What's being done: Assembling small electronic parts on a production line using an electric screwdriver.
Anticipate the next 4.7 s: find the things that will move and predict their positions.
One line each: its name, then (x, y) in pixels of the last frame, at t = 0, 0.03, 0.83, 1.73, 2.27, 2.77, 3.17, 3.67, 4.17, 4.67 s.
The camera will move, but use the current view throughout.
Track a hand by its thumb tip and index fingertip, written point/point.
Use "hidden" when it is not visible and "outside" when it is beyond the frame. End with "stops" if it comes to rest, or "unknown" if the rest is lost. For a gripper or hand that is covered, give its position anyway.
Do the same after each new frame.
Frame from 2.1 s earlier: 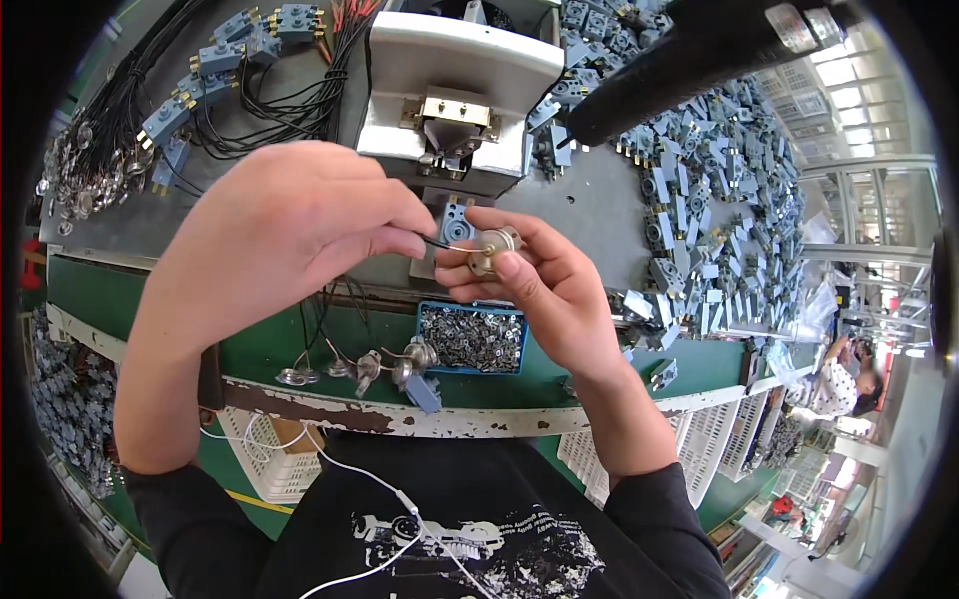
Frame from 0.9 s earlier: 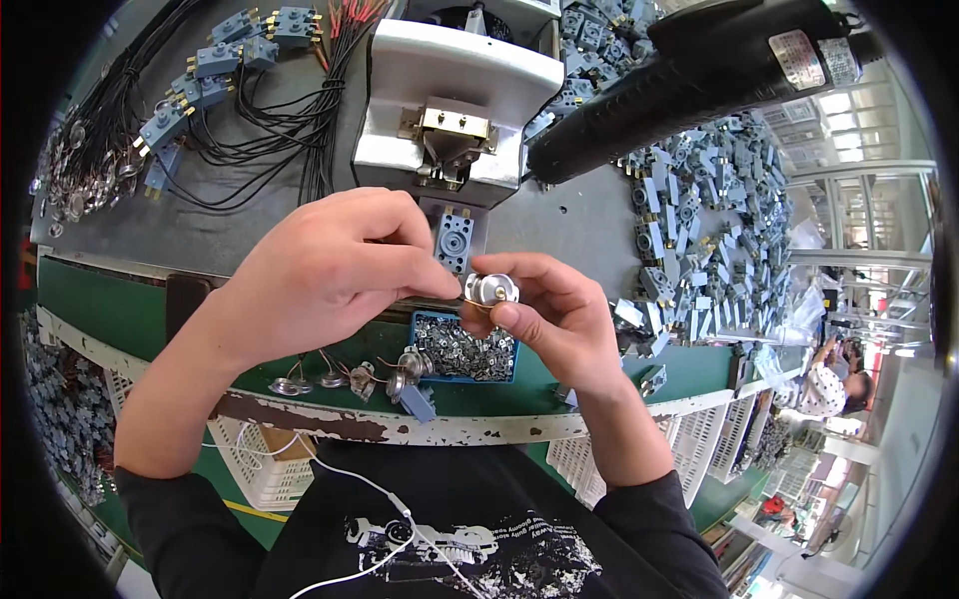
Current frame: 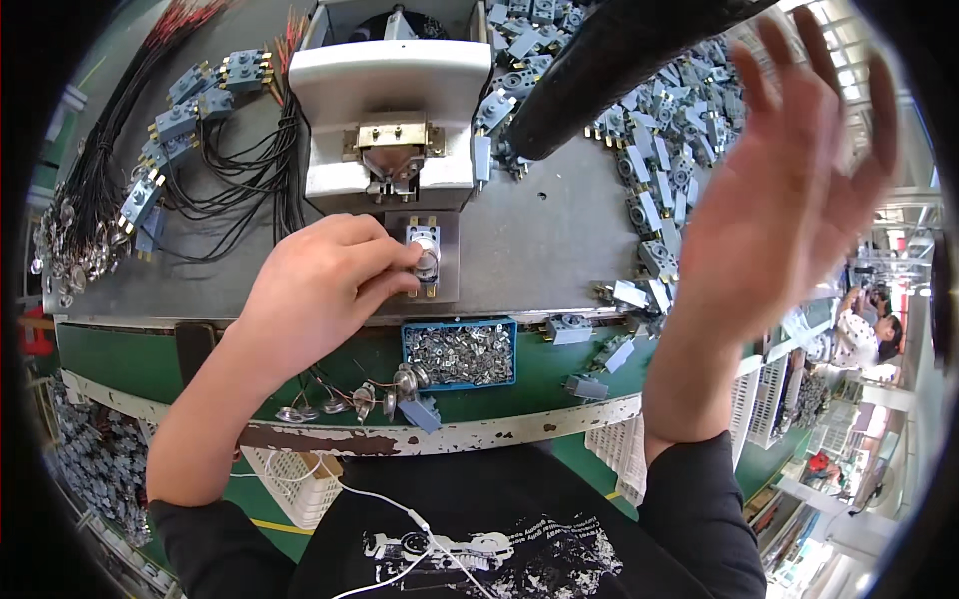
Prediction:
black electric screwdriver: (622, 52) (622, 52) outside (612, 53) (552, 49) (534, 67) (658, 116) outside (598, 61) (675, 158)
left hand: (405, 284)/(406, 259) (405, 284)/(405, 259) (414, 284)/(412, 264) (410, 285)/(411, 263) (413, 281)/(410, 263) (410, 287)/(408, 263) (456, 371)/(455, 372) (455, 382)/(469, 368) (409, 285)/(401, 278) (421, 286)/(410, 258)

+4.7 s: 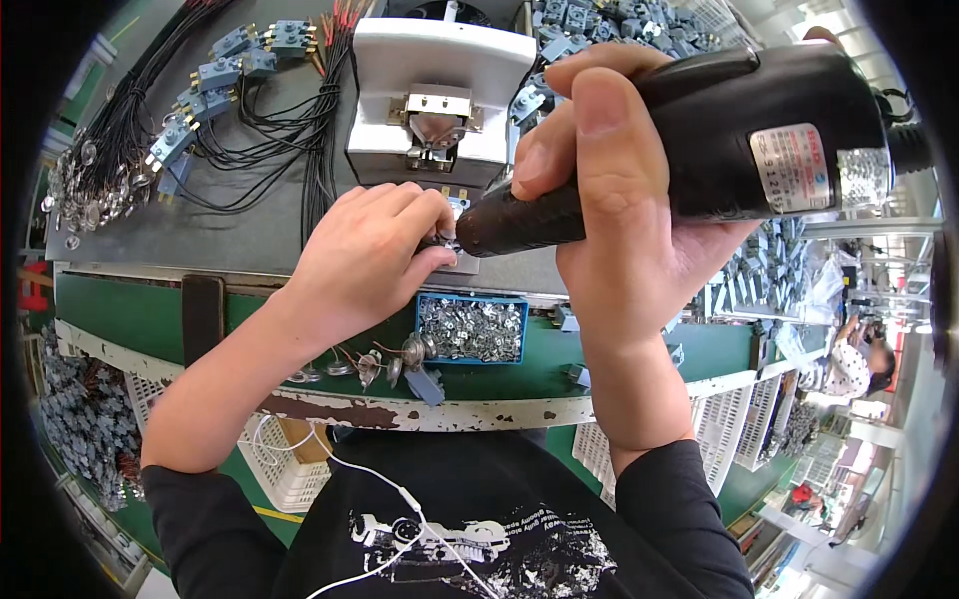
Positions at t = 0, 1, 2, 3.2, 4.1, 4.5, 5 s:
black electric screwdriver: (689, 150) (605, 106) (669, 56) stops
round metal capsule with black wire: hidden hidden hidden (356, 404) (472, 291) (499, 270) (525, 229)
left hand: (443, 257)/(438, 227) (453, 254)/(459, 211) (301, 281)/(300, 268) (308, 316)/(348, 271) (380, 245)/(446, 227) (389, 272)/(409, 252) (437, 275)/(438, 254)
right hand: (581, 96)/(563, 83) (436, 112)/(457, 66) (632, 179)/(639, 141) (440, 262)/(462, 190) (436, 322)/(436, 270) (477, 284)/(454, 236) (539, 221)/(514, 190)

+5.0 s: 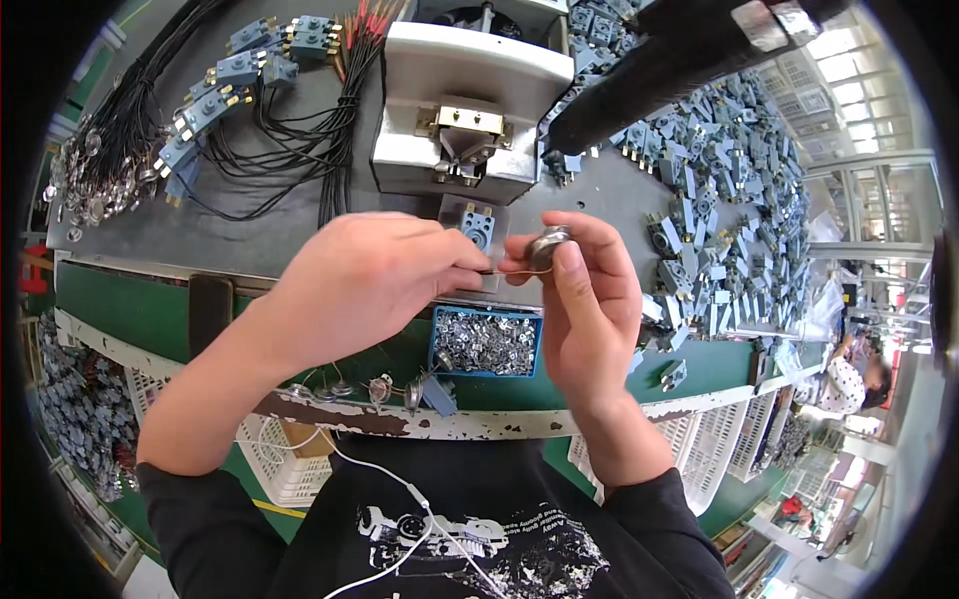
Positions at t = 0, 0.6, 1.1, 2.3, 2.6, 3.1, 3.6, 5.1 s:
black electric screwdriver: (682, 63) (682, 63) (682, 63) (633, 82) (738, 123) outside (700, 77) (673, 131)
round metal capsule with black wire: (548, 249) (510, 306) (494, 303) (469, 237) stops
left hand: (457, 288)/(459, 268) (424, 304)/(449, 296) (425, 316)/(452, 320) (442, 252)/(456, 234) (447, 254)/(454, 235) (452, 259)/(455, 240) (453, 256)/(459, 239) (479, 305)/(483, 292)
right hand: (564, 242)/(540, 208) (497, 337)/(484, 289) (492, 320)/(462, 280) (694, 9)/outside (721, 82)/outside outside (580, 23)/(587, 5) (605, 94)/(650, 32)

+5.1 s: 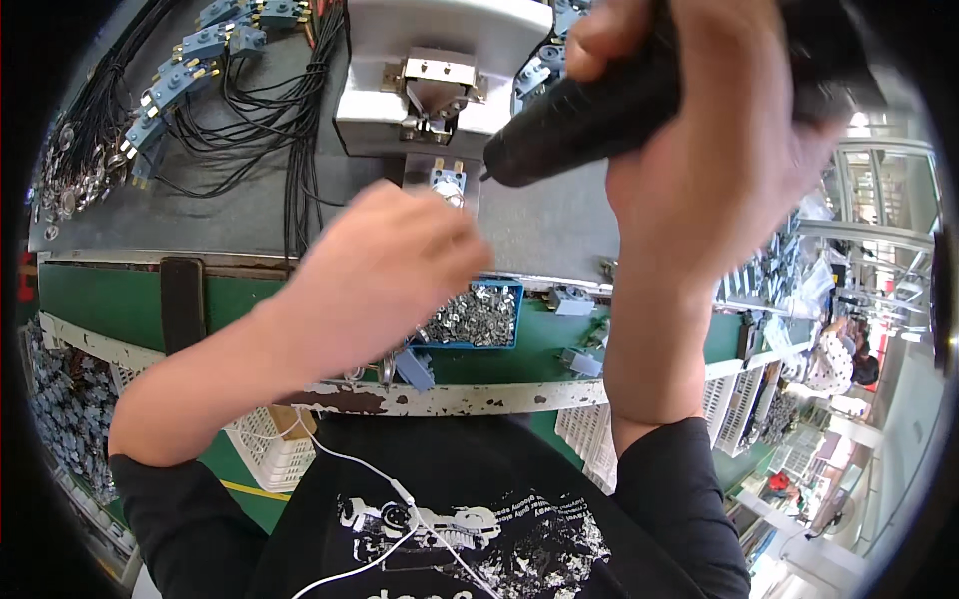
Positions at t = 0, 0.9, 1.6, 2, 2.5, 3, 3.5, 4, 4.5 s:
black electric screwdriver: (659, 90) outside (748, 130) (727, 116) (734, 132) (718, 140) (707, 141) (671, 98) (684, 104)
round metal capsule with black wire: (448, 196) (448, 196) (448, 196) (448, 196) (448, 196) (435, 206) (438, 214) (432, 212) (440, 210)
left hand: (452, 279)/(456, 266) (460, 346)/(468, 333) (415, 233)/(426, 227) (433, 224)/(425, 216) (424, 241)/(429, 237) (420, 236)/(421, 221) (431, 238)/(436, 196) stops

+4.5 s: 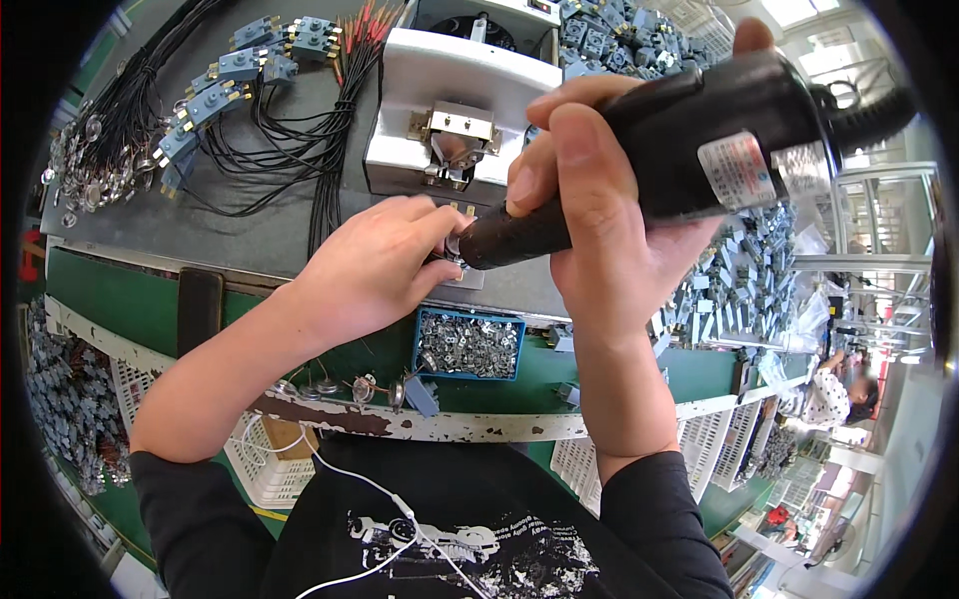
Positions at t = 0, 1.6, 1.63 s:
black electric screwdriver: (674, 157) (710, 48) (710, 48)
left hand: (449, 271)/(457, 230) (266, 79)/(270, 35) (276, 114)/(282, 76)
right hand: (549, 112)/(739, 35) (681, 190)/(696, 160) (689, 193)/(708, 158)

